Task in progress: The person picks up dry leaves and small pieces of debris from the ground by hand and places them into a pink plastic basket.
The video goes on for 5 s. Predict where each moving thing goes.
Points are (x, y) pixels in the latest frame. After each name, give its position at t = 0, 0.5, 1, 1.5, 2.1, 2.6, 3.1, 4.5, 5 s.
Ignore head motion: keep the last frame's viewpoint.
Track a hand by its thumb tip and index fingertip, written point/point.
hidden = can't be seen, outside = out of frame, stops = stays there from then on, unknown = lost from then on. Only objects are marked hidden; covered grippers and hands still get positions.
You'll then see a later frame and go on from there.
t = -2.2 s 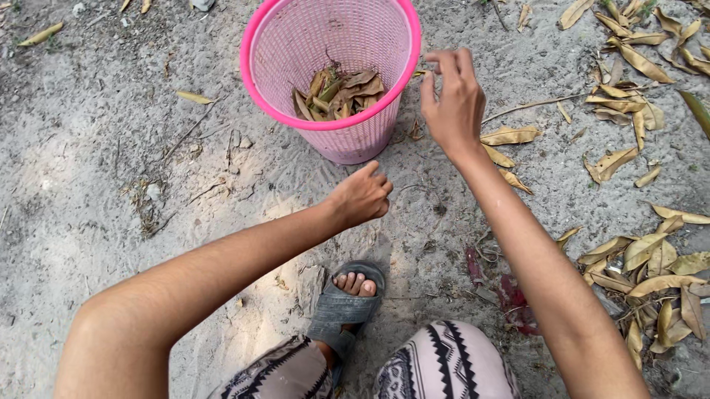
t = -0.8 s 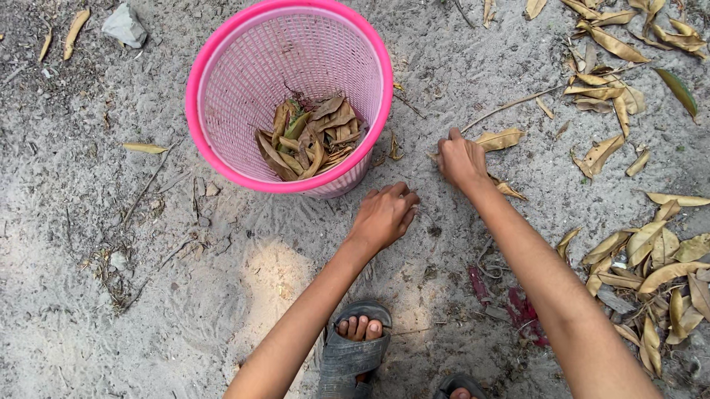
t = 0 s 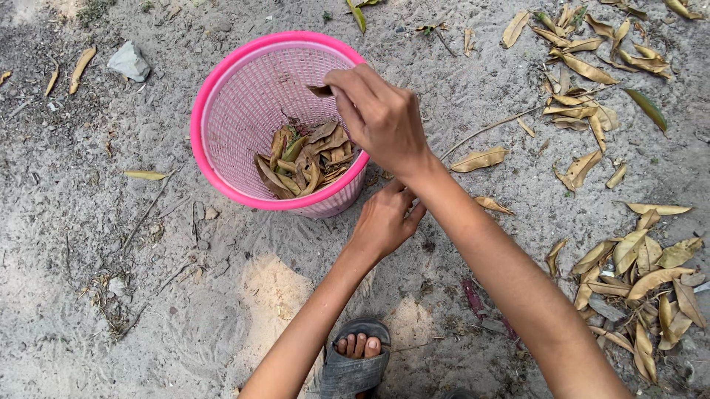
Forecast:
slender brown dry leaf: (322, 90) (391, 76) (400, 35) (307, 151) stops
broad tan dry leaf: (478, 161) (478, 161) (478, 161) (478, 161) (478, 161) (513, 163) (483, 108) (285, 168) (285, 168)
small orange-brown dry leaf: (494, 205) (494, 205) (494, 205) (494, 205) (494, 205) (494, 205) (494, 205) (471, 202) (475, 191)
left hand: (422, 204)/(422, 190) (405, 194)/(411, 186) (408, 189)/(415, 178) (418, 193)/(427, 183) (445, 207)/(454, 198) (442, 211)/(450, 203) (433, 205)/(441, 198) (450, 226)/(457, 219) (437, 224)/(444, 217)
right hand: (339, 87)/(332, 79) (405, 68)/(398, 63) (433, 28)/(425, 20) (392, 76)/(386, 66) (473, 187)/(453, 163) (486, 189)/(478, 178) (477, 111)/(476, 109) (485, 212)/(472, 189) (481, 196)/(483, 197)

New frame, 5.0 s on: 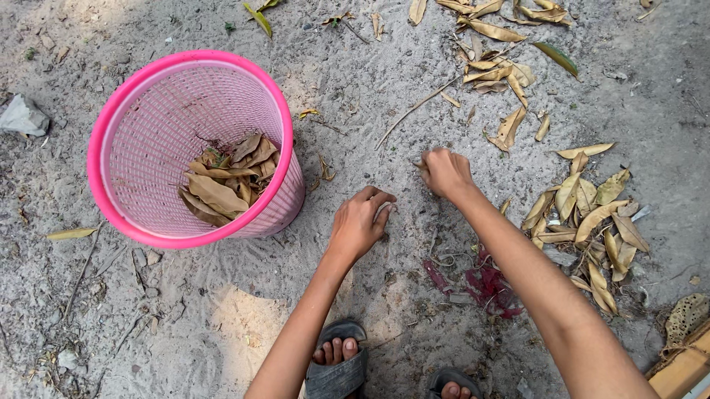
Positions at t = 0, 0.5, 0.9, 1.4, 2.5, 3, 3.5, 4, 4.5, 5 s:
small orange-brown dry leaf: (420, 165) (257, 107) (240, 192) stops
small twisted leaf scrap: (326, 167) (326, 167) (326, 167) (326, 167) (326, 167) (319, 166) (230, 94) hidden hidden hidden
narrow olive-yellow dry leaf: (504, 206) (504, 206) (504, 206) (504, 206) (504, 206) (504, 206) (504, 206) (504, 206) (504, 206) (493, 226)
left hand: (387, 209)/(392, 200) (366, 209)/(370, 199) (375, 210)/(381, 200) (396, 216)/(402, 209) (338, 229)/(343, 220) (337, 226)/(341, 217) (347, 229)/(349, 220) (371, 230)/(379, 221) (416, 244)/(423, 238) (429, 258)/(435, 254)
right hand: (427, 169)/(430, 169) (271, 112)/(252, 96) (349, 117)/(334, 96) (458, 185)/(448, 179) (342, 176)/(324, 164) (337, 172)/(337, 164) (241, 116)/(249, 98) (324, 142)/(320, 126) (493, 235)/(496, 225) (477, 235)/(490, 235)

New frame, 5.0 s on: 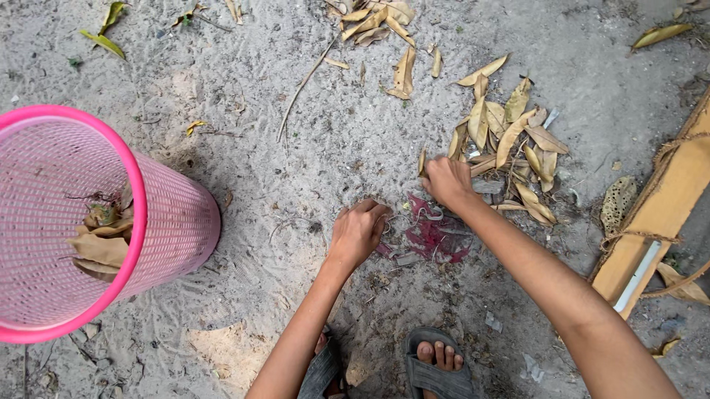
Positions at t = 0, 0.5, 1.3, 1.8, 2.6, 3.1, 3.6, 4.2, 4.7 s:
pink plastic basket: (87, 222) (87, 222) (78, 201) (105, 141) stops
narrow olive-yellow dry leaf: (423, 164) (269, 96) hidden hidden hidden hidden hidden hidden hidden
long pale yellow dry leaf: (457, 141) (457, 141) (457, 141) (457, 141) (446, 133) (441, 129) (391, 119) (343, 171) (330, 175)
left hand: (382, 218)/(387, 212) (334, 202)/(336, 192) (307, 215)/(302, 206) (328, 220)/(328, 208) (376, 204)/(380, 195) (384, 214)/(389, 203) (365, 206)/(368, 196) (358, 200)/(326, 162) (313, 190)/(318, 175)
right hand: (425, 180)/(437, 176) (309, 121)/(308, 118) (214, 186)/(200, 185) (256, 135)/(237, 144) (397, 142)/(395, 125) (437, 153)/(439, 148) (402, 121)/(404, 112) (353, 164)/(348, 168) (348, 164)/(345, 158)

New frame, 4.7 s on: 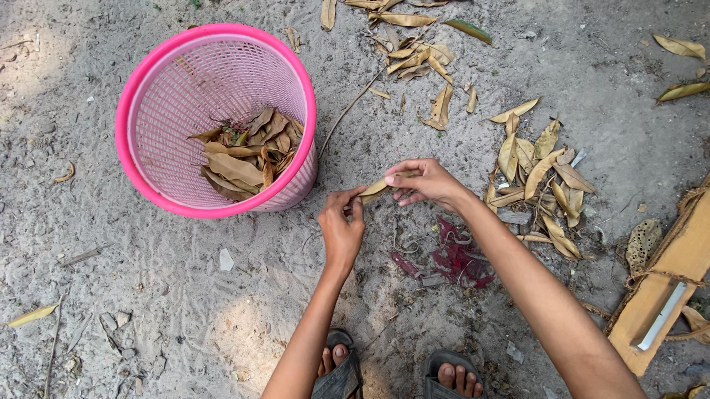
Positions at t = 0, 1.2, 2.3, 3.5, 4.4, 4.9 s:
long pale yellow dry leaf: (377, 186) (234, 126) stops
short tan dry leaf: (490, 191) (490, 191) (472, 193) (282, 116) hidden hidden
long curved tan dry leaf: (539, 172) (539, 172) (539, 172) (539, 172) (522, 156) (429, 104)
left hand: (356, 200)/(361, 187) (399, 227)/(402, 211) (441, 241)/(449, 230) (270, 155)/(250, 126) (429, 220)/(434, 201) (411, 214)/(414, 196)
right hand: (390, 181)/(386, 176) (359, 141)/(354, 123) (473, 214)/(477, 212) (404, 179)/(400, 171) (516, 184)/(526, 178) (455, 119)/(455, 112)

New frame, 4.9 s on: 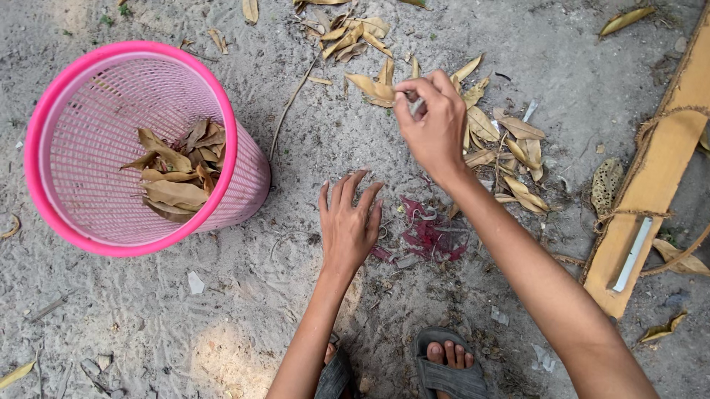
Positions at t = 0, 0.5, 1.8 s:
long curved tan dry leaf: (372, 88) (177, 129) (206, 138)
left hand: (378, 203)/(378, 184) (362, 234)/(362, 204) (409, 224)/(414, 211)
right hand: (404, 98)/(402, 90) (233, 170)/(210, 146) (445, 133)/(448, 129)

